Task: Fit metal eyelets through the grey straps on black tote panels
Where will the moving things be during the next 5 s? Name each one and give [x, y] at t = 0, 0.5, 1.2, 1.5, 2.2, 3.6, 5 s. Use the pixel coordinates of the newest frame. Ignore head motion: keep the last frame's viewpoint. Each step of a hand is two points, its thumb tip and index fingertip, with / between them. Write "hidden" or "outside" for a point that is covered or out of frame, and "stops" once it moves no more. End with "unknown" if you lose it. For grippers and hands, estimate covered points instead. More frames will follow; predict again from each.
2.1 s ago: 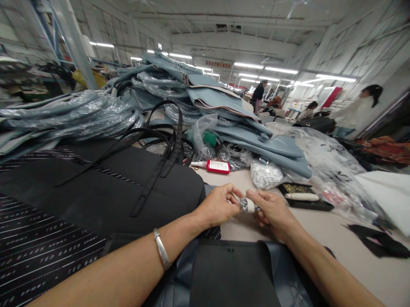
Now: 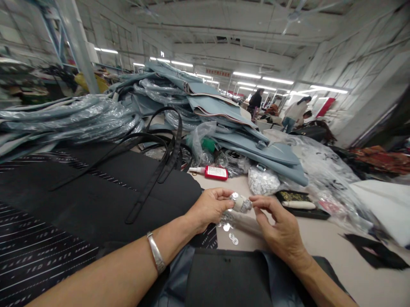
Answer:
left hand: [235, 204]/[238, 198] [236, 204]/[239, 201] [237, 207]/[241, 206] [238, 208]/[241, 204] [232, 207]/[236, 198] [235, 211]/[237, 207] [236, 212]/[236, 211]
right hand: [259, 208]/[253, 206] [245, 210]/[244, 197] [250, 208]/[245, 198] [245, 212]/[243, 198] [248, 209]/[246, 202] [246, 209]/[246, 206] [251, 200]/[254, 196]

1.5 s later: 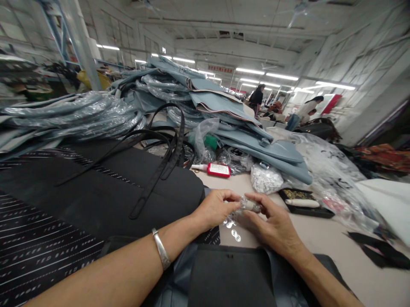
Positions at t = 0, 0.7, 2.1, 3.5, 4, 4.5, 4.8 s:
small clear bag of metal washers: [248, 206] [245, 204] [246, 204] [249, 202] [237, 172] stops
left hand: [241, 205]/[244, 202] [235, 204]/[239, 195] [238, 208]/[240, 204] [239, 210]/[239, 209] [243, 204]/[238, 209] [234, 184]/[240, 194] [244, 206]/[244, 208]
right hand: [248, 210]/[246, 195] [251, 206]/[249, 199] [249, 207]/[249, 204] [254, 197]/[257, 194] [239, 171]/[241, 168] [265, 210]/[261, 209] [277, 235]/[269, 232]

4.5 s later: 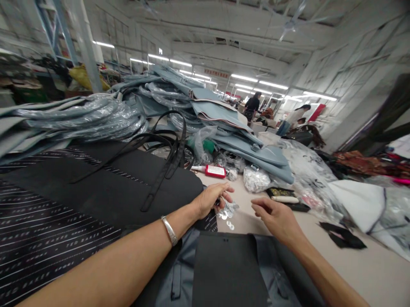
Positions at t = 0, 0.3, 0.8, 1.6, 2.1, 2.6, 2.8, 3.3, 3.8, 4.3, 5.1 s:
black tote panel with grey straps: [227, 277] [227, 277] [228, 302] [227, 294] [225, 298] [221, 298] [221, 297] [222, 299] [226, 299] [228, 289] [223, 300]
white-handled hand tool: [284, 200] [284, 200] [284, 200] [284, 200] [284, 200] [284, 200] [284, 200] [284, 200] [284, 200] [278, 200] [257, 233]
silver metal washer: [231, 227] [231, 227] hidden hidden [231, 228] [224, 243] [224, 243] [224, 241] [227, 241] [224, 244] [224, 244]
left hand: [229, 183]/[233, 192] [236, 200]/[236, 202] [225, 277]/[228, 256] [224, 276]/[228, 257] [224, 277]/[226, 260] [224, 277]/[225, 259] [223, 276]/[225, 259] [224, 278]/[224, 260] [223, 277]/[224, 257] [219, 271]/[230, 253] [225, 277]/[224, 259]
right hand: [253, 205]/[250, 204] [261, 223]/[256, 222] [235, 229]/[231, 226] [235, 229]/[228, 224] [234, 229]/[233, 231] [229, 245]/[226, 249] [231, 244]/[226, 247] [227, 239]/[226, 243] [228, 243]/[225, 244] [275, 204]/[270, 193] [277, 200]/[277, 214]

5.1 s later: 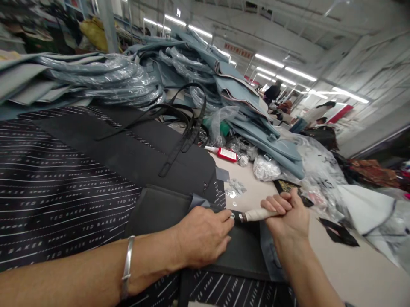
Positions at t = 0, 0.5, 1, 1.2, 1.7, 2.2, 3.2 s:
white-handled hand tool: [261, 214] [256, 212] [254, 212] [251, 212] [252, 213] [241, 203] [244, 205]
left hand: [232, 240]/[231, 227] [231, 241]/[230, 229] [231, 240]/[229, 228] [230, 240]/[230, 229] [230, 240]/[231, 227] [230, 238]/[228, 228] [221, 230]/[222, 225]
right hand: [291, 188]/[289, 200] [279, 192]/[278, 199] [277, 189]/[279, 200] [279, 185]/[278, 197] [280, 185]/[279, 197] [229, 191]/[232, 211] [255, 173]/[254, 194]

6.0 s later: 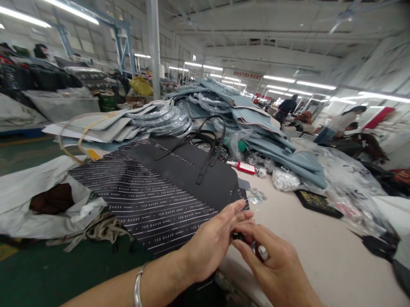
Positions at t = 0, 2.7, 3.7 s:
black tote panel with grey straps: [165, 177] [245, 266] [261, 279]
white-handled hand tool: [260, 252] outside [296, 299]
left hand: [232, 206]/[246, 204] [260, 231]/[254, 221] [270, 261]/[266, 259]
right hand: [239, 244]/[234, 235] outside [273, 290]/[273, 300]

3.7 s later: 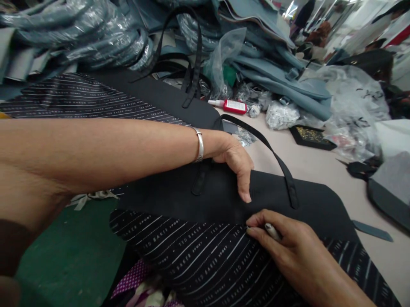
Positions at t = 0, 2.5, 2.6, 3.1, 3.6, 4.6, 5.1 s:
black tote panel with grey straps: [237, 223] [254, 236] [258, 237] [256, 207] [250, 203] [245, 229] [244, 230]
white-handled hand tool: [273, 232] [278, 193] [278, 191] [288, 158] [251, 143] [272, 177] [272, 179]
silver metal washer: hidden [242, 153] [242, 153] [242, 153] [243, 151] [254, 193] [253, 194]
left hand: [249, 209]/[246, 203] [194, 208]/[190, 219] [225, 207]/[237, 209] [243, 210]/[252, 201] [245, 210]/[253, 201] [237, 210]/[251, 203] [238, 210]/[250, 204]
right hand: [250, 228]/[249, 234] [262, 199]/[270, 207] [261, 198]/[268, 204] [267, 168]/[267, 173] [248, 149]/[241, 149] [261, 193]/[251, 186] [261, 194]/[253, 190]

